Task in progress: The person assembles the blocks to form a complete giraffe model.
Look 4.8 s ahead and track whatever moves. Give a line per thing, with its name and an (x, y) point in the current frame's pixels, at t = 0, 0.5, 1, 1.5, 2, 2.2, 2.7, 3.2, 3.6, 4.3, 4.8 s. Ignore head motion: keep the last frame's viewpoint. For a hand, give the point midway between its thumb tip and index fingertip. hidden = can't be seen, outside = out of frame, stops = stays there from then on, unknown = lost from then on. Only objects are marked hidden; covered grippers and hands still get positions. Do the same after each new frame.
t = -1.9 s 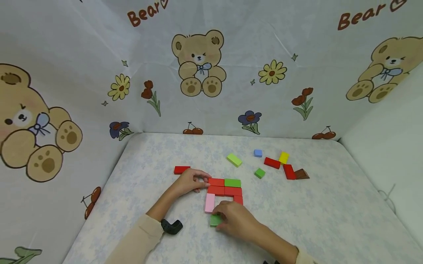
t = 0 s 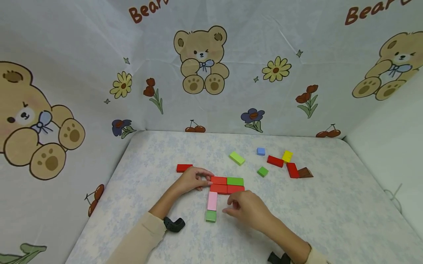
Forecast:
small green square block: (262, 172) (262, 172) (262, 172) (262, 172) (261, 177) (259, 188) (251, 219) (248, 223) (246, 222) (244, 220) (243, 219)
right hand: (228, 213) (252, 215) (251, 212) (267, 172) (265, 181) (264, 193) (255, 223) (254, 228) (253, 228) (251, 228) (252, 224)

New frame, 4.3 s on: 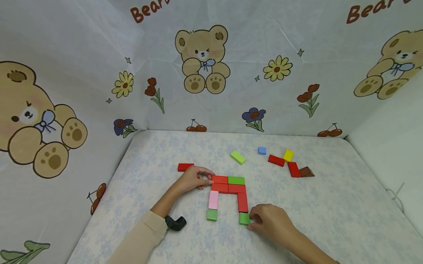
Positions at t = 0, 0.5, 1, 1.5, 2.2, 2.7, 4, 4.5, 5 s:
lime green rectangular block: (238, 157) (238, 157) (238, 157) (238, 157) (240, 161) (251, 173) (251, 182) stops
right hand: (252, 227) (253, 222) (253, 166) (242, 156) (244, 163) (253, 175) (254, 184) (255, 184) (283, 160)

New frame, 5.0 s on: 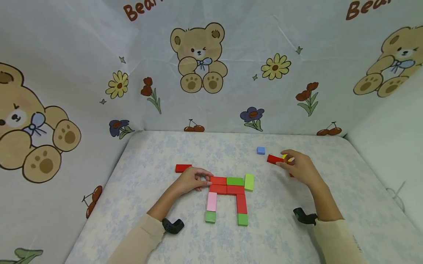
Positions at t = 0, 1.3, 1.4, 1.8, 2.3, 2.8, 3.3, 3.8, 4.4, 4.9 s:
red rectangular block: (291, 175) (291, 173) (289, 172) (278, 166) (260, 165) (253, 165) (252, 166) stops
right hand: (282, 160) (293, 175) (291, 174) (282, 167) (264, 166) (255, 166) (258, 163) (256, 165) (255, 166) (259, 160)

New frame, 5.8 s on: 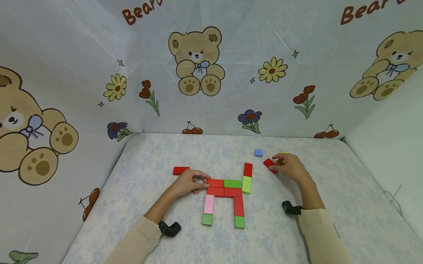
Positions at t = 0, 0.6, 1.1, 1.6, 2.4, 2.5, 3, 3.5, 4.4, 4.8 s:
red rectangular block: (270, 166) (267, 168) (260, 154) (252, 154) (250, 155) stops
right hand: (275, 164) (271, 170) (264, 157) (255, 155) (254, 156) (253, 155) (254, 155) (253, 156) (278, 141) (289, 154)

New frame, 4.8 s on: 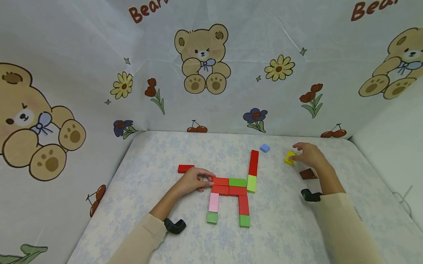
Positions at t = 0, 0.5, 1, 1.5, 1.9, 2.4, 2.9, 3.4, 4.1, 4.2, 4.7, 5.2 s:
yellow block: (290, 158) (289, 157) (269, 142) (258, 140) (256, 141) (256, 144) stops
small blue square block: (265, 148) (265, 148) (265, 148) (265, 148) (265, 148) (265, 148) (265, 148) (265, 148) (265, 147) (265, 148) (263, 136) (260, 137)
right hand: (295, 153) (294, 159) (274, 143) (262, 142) (260, 143) (260, 142) (259, 143) (259, 144) (268, 150) (269, 150) (267, 138) (266, 138)

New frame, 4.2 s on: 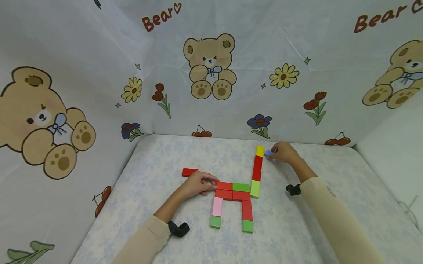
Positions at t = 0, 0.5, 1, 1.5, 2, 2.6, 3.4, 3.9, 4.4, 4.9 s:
small blue square block: (269, 153) (267, 142) (263, 143) stops
right hand: (273, 156) (271, 144) (269, 143) (268, 143) (266, 143) (266, 143) (286, 145) (301, 159) (311, 167) (315, 182)

